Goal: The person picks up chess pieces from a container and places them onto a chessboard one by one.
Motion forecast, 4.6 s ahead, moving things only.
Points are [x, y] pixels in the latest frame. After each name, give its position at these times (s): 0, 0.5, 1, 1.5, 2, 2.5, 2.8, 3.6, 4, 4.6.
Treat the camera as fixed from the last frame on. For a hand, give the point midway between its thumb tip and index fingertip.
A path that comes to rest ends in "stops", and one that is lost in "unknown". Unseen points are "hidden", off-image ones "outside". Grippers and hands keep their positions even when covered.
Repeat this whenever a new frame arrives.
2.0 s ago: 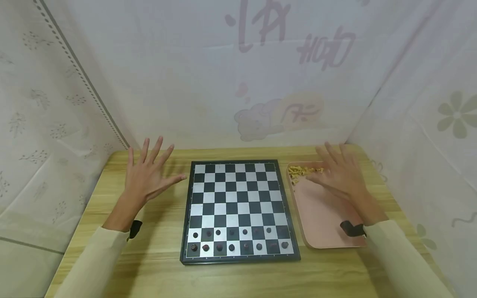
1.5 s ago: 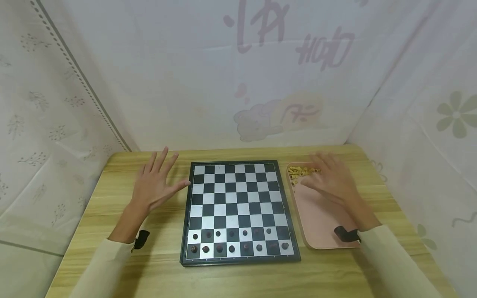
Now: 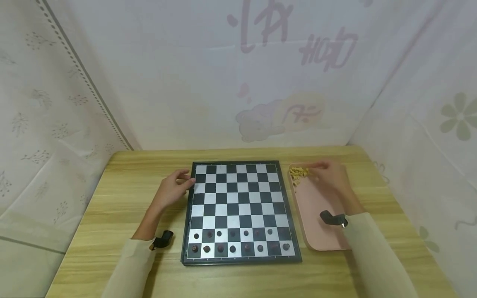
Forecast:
gold chess rook: hidden hidden hidden hidden [308, 170] [309, 169] [310, 167] [295, 159] [277, 156] [253, 153]
right hand: [320, 168] [315, 168] [317, 169] [316, 170] [315, 172] [317, 170] [317, 168] [302, 161] [285, 158] [259, 154]

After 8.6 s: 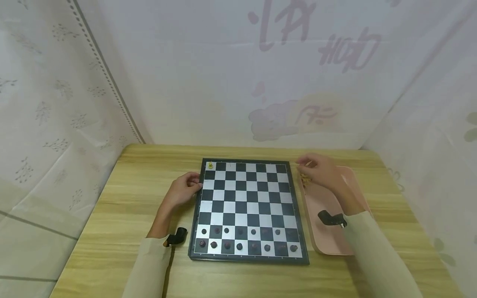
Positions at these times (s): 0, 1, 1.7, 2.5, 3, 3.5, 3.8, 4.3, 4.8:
gold chess knight: hidden hidden hidden [320, 181] [320, 181] [318, 176] [312, 172] [300, 167] [285, 167]
right hand: [306, 165] [328, 172] [327, 177] [329, 181] [328, 182] [326, 177] [321, 174] [308, 170] [294, 168]

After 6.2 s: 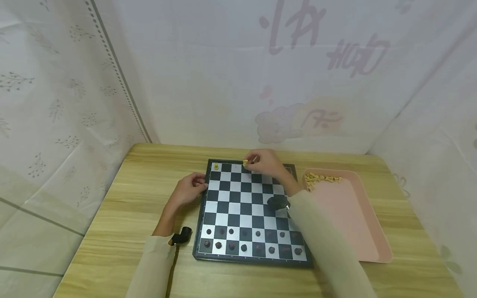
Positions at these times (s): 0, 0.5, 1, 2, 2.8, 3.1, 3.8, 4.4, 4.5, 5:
gold chess knight: [246, 162] [233, 162] [227, 165] stops
right hand: [254, 165] [240, 166] [235, 167] [245, 171] [284, 168] [298, 169] [319, 174] [328, 175] [330, 175] [323, 177]

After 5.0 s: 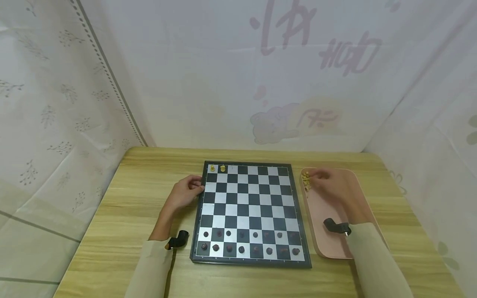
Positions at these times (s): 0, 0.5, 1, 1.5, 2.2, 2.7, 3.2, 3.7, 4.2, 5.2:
right hand: [320, 176] [315, 179] [323, 180] [333, 180] [334, 178] [335, 178] [343, 178] [339, 179] [335, 182] [335, 183]

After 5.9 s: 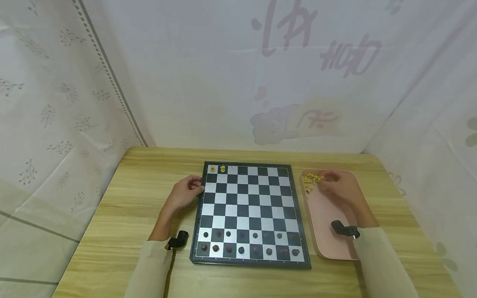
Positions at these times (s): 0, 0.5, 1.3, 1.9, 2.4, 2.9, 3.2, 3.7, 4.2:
gold chess bishop: [320, 179] [310, 170] [279, 162] [255, 163] [241, 166] [235, 167] stops
right hand: [330, 180] [318, 172] [288, 165] [264, 166] [249, 168] [242, 169] [241, 170] [245, 169] [271, 166]

